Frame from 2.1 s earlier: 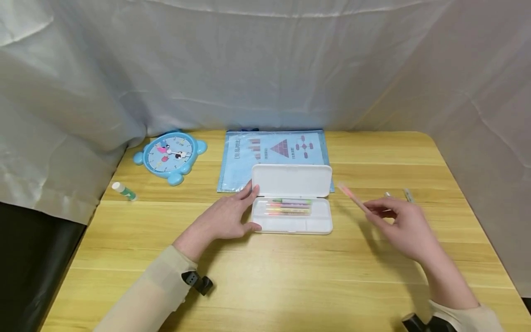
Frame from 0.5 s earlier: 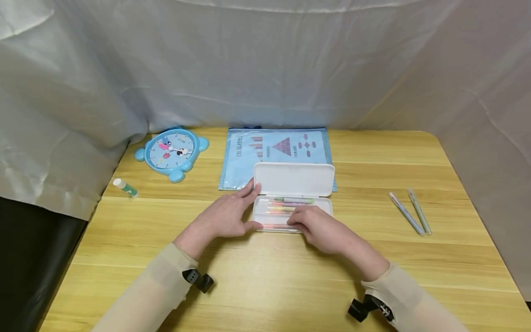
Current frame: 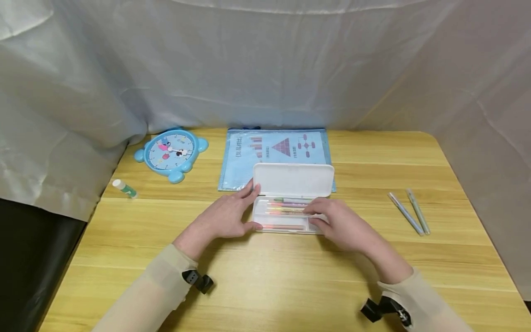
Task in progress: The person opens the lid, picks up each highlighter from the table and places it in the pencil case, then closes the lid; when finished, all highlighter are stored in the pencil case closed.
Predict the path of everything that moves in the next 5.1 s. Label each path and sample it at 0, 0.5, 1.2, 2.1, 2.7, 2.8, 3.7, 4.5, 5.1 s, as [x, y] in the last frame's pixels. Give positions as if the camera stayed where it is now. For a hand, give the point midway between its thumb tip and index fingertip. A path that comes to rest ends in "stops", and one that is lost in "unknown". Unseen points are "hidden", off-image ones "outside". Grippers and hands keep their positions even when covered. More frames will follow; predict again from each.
blue highlighter: [407, 214] [405, 213] [405, 213] [393, 200] [344, 196] [335, 198] [284, 216] [282, 221] [282, 223]
right hand: [308, 217] [367, 203] [412, 222] [405, 212] [355, 204] [346, 205] [298, 218] [295, 224] [332, 207]

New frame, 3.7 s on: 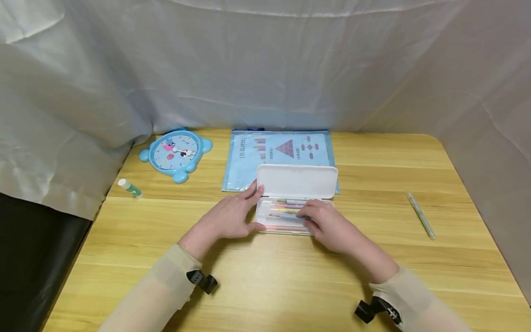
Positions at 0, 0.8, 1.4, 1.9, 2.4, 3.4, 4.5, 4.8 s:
green highlighter: [421, 216] [421, 216] [421, 216] [421, 215] [421, 214] [397, 195] [315, 202] [299, 207]
right hand: [301, 219] [298, 225] [336, 208] [391, 203] [423, 218] [404, 203] [326, 208] [313, 211]

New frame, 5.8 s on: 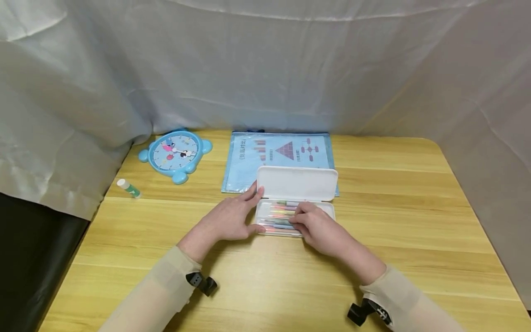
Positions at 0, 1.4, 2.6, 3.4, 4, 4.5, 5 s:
right hand: [293, 224] [343, 174] [334, 174] [337, 178] [337, 178] stops

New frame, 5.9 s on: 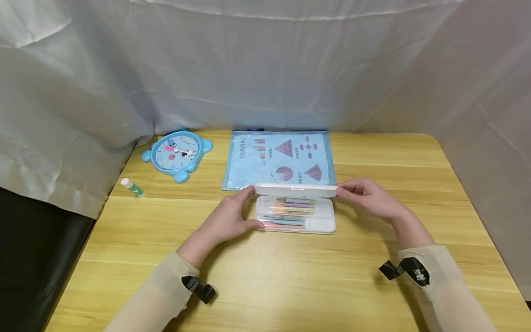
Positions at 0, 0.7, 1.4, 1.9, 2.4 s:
left hand: [263, 206] [260, 194] [264, 200] [266, 207] [266, 211]
right hand: [335, 192] [334, 197] [332, 205] [329, 210] [327, 212]

